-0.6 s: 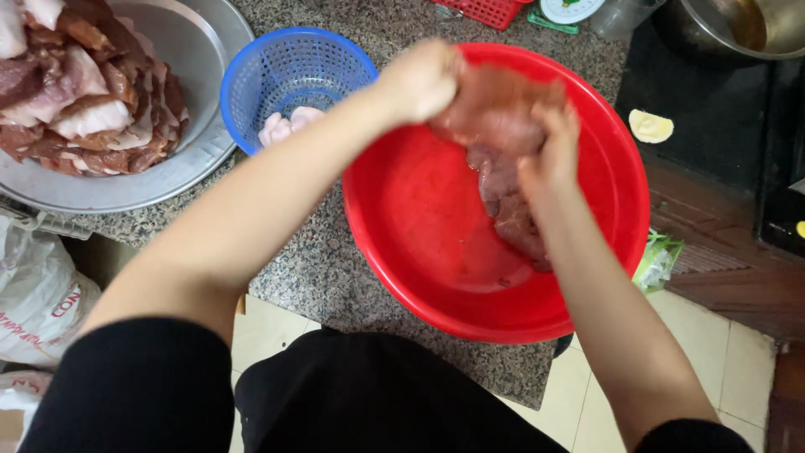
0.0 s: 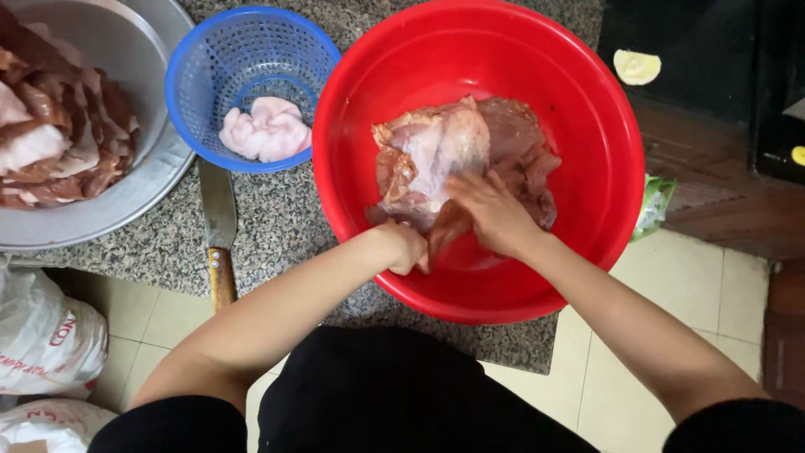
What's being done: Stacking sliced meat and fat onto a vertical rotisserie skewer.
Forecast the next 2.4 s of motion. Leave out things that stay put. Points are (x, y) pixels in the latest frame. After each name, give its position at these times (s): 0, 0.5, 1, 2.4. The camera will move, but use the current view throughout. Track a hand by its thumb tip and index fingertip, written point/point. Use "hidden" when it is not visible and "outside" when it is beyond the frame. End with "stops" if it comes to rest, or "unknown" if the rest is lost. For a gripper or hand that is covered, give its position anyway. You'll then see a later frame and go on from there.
meat slice with pale membrane: (431, 170) (432, 176) (440, 180) (170, 341)
large reddish meat slice: (518, 151) (518, 151) (517, 156) outside
left hand: (412, 261)/(423, 269) (412, 222)/(426, 215) (420, 207)/(433, 203) outside
right hand: (482, 217)/(450, 189) (506, 229)/(507, 229) (527, 155)/(533, 157) outside

